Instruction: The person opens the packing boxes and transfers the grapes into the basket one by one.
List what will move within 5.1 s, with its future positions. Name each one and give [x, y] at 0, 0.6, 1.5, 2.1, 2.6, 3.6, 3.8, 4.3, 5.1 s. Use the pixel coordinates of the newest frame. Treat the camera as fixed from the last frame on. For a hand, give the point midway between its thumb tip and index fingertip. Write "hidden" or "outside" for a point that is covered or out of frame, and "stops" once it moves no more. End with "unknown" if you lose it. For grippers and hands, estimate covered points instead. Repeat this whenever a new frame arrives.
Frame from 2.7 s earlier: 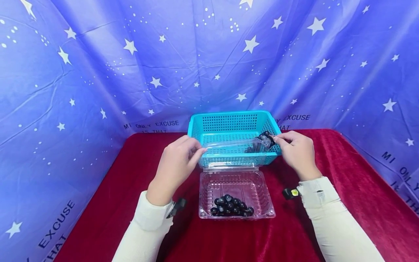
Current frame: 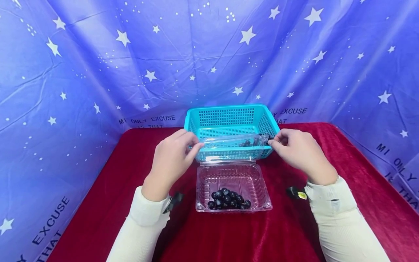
right hand: [278, 144] [266, 158] [244, 177] [236, 188] [228, 191] [221, 203] [221, 202] [227, 198] [234, 180]

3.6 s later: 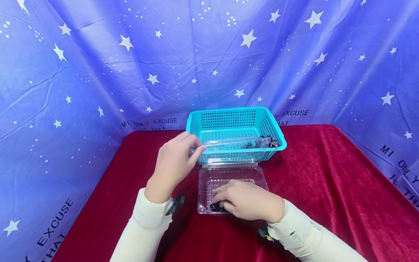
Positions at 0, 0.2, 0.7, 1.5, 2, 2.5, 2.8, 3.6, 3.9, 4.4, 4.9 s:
bunch of dark grapes: [229, 204] [229, 204] [230, 201] [234, 195] [235, 195] [238, 196] [242, 199] [245, 200] [246, 201] [246, 198] [244, 195]
right hand: [222, 205] [223, 204] [229, 200] [236, 182] [228, 191] [228, 193] [231, 194] [236, 195] [243, 191] [247, 188] [247, 185]

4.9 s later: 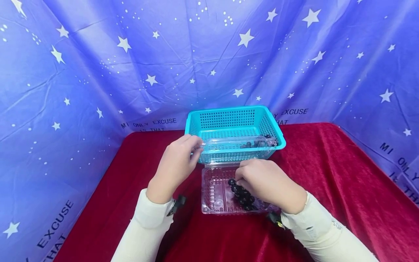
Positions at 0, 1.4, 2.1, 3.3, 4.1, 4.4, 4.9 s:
bunch of dark grapes: [243, 194] [242, 185] [247, 181] [254, 176] [265, 168] [270, 165] [278, 160]
right hand: [246, 184] [250, 177] [256, 172] [264, 167] [276, 159] [282, 156] [292, 151]

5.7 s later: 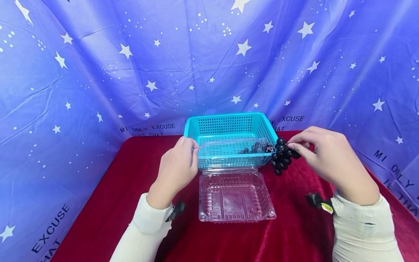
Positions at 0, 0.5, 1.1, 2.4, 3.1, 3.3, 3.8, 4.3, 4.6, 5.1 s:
bunch of dark grapes: [283, 156] [283, 151] [279, 145] [270, 134] [266, 134] [263, 137] [260, 139] [256, 142] [252, 142] [248, 143]
right hand: [297, 145] [297, 141] [294, 136] [285, 127] [283, 128] [280, 130] [276, 134] [271, 139] [269, 143] [264, 146]

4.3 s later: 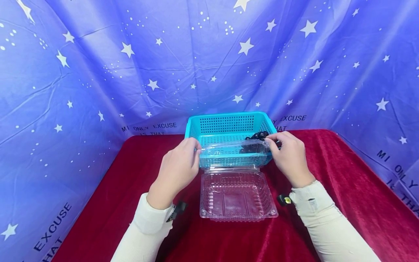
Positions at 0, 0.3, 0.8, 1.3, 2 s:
right hand: [273, 139] [271, 143] [266, 146] stops

